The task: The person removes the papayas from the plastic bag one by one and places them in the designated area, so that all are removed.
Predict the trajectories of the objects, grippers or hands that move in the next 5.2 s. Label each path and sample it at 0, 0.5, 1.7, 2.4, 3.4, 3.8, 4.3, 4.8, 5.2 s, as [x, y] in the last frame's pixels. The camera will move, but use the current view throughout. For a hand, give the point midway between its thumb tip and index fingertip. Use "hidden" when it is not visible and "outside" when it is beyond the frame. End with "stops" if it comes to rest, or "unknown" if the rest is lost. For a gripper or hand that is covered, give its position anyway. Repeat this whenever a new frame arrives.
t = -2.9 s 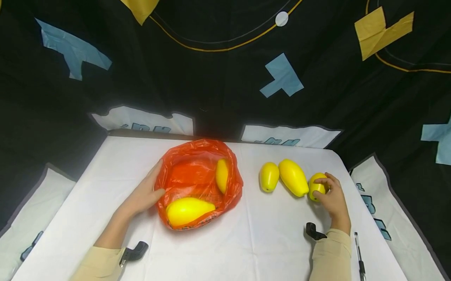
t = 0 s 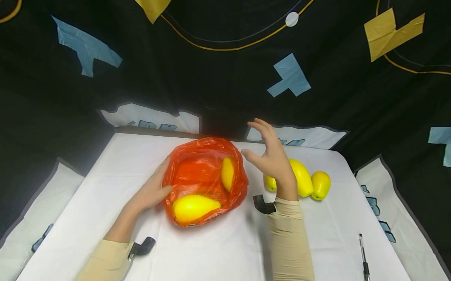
large yellow papaya: [228, 174] [228, 174] [228, 174] [220, 177] [218, 171] [224, 162] [239, 155] [259, 157] [274, 163]
right hand: [240, 138] [225, 141] [211, 165] [207, 173] [207, 171] [214, 164] [228, 159] [249, 161] [263, 167]

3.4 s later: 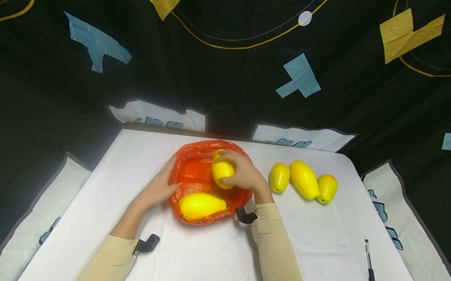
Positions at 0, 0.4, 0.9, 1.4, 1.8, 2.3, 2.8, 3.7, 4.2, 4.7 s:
large yellow papaya: [223, 170] [230, 162] [247, 156] [268, 159] [284, 167] [296, 179] [301, 197] [294, 217] stops
right hand: [212, 170] [220, 163] [235, 159] [255, 162] [270, 168] [282, 181] [285, 201] [277, 219] [278, 219] [283, 214]

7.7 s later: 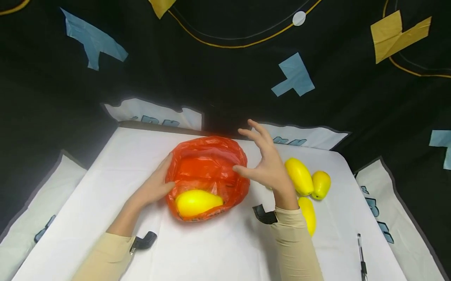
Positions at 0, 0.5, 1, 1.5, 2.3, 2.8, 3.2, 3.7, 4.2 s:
large yellow papaya: [198, 203] [198, 203] [198, 203] [198, 203] [196, 201] [196, 184] [198, 177] stops
right hand: [230, 148] [213, 153] [194, 162] [185, 179] [185, 190] [187, 173] [191, 164] [189, 165] [187, 170]

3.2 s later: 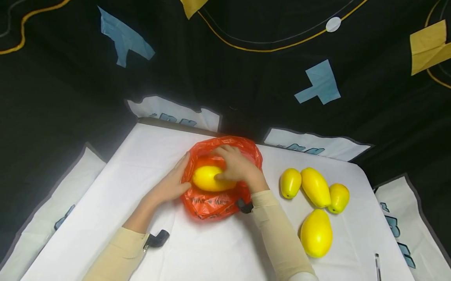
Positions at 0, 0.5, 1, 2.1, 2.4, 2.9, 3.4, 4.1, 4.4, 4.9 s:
large yellow papaya: [213, 179] [213, 179] [212, 177] [214, 180] [218, 177] [237, 171] [262, 173] [278, 186] [282, 194] [281, 206]
right hand: [207, 166] [205, 167] [203, 171] [203, 175] [209, 171] [231, 165] [257, 166] [274, 177] [277, 184] [275, 193]

